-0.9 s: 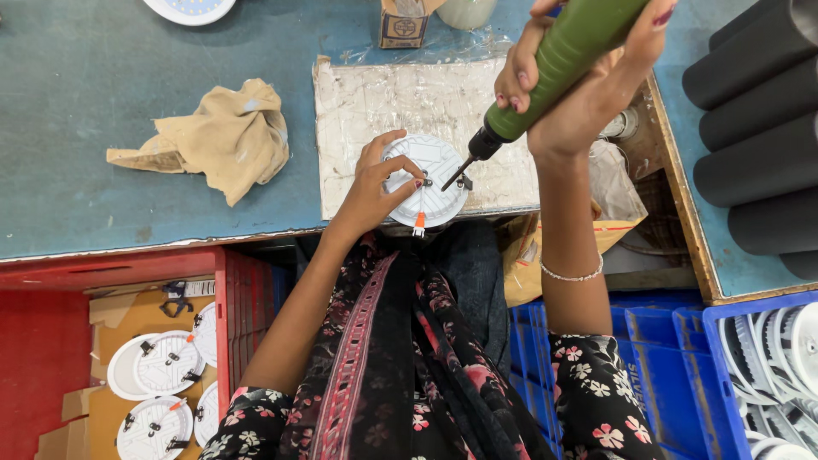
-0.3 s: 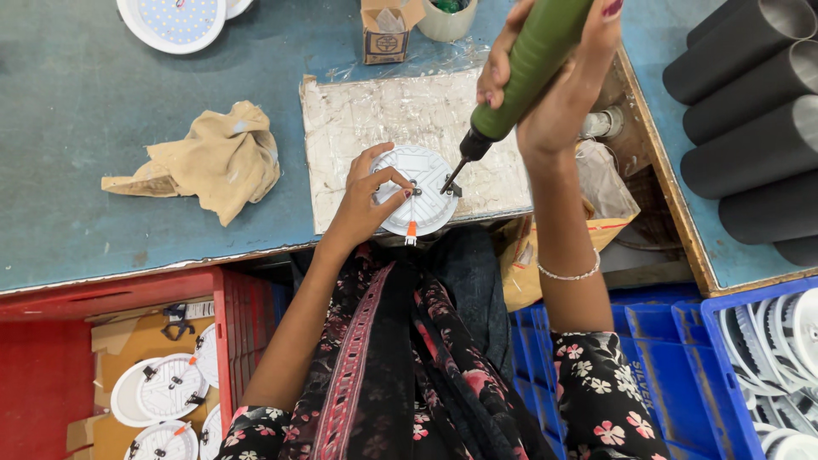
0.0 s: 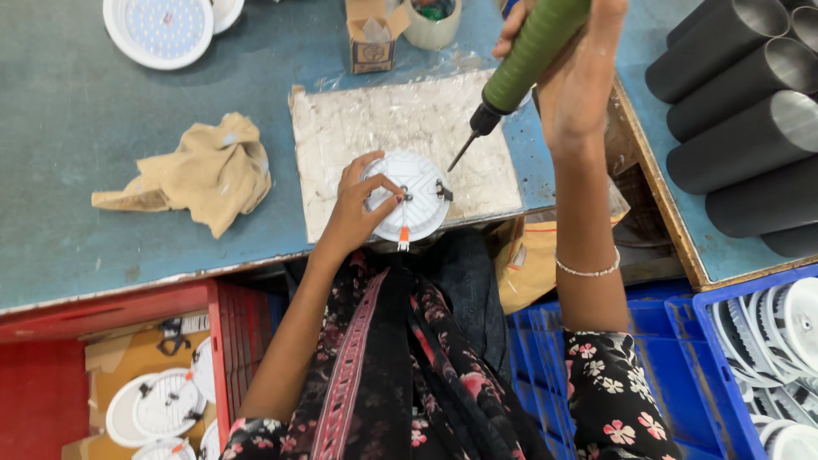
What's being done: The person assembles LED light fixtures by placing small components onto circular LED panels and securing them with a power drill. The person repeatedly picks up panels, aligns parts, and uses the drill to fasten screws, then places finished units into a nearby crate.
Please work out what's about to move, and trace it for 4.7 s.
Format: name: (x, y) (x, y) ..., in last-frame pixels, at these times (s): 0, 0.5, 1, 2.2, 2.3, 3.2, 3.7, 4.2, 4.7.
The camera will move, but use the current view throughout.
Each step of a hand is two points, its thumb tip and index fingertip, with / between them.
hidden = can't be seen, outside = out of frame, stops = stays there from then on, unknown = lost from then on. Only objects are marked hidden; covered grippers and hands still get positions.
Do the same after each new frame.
green electric screwdriver: (530, 54) outside outside (510, 8) outside (600, 53) (498, 114) (461, 113) (460, 106)
right hand: (622, 13)/(529, 21) outside outside (526, 31)/outside (529, 21)/outside (572, 95)/(566, 47) (580, 85)/(491, 116) (522, 95)/(449, 94) (525, 98)/(449, 96)

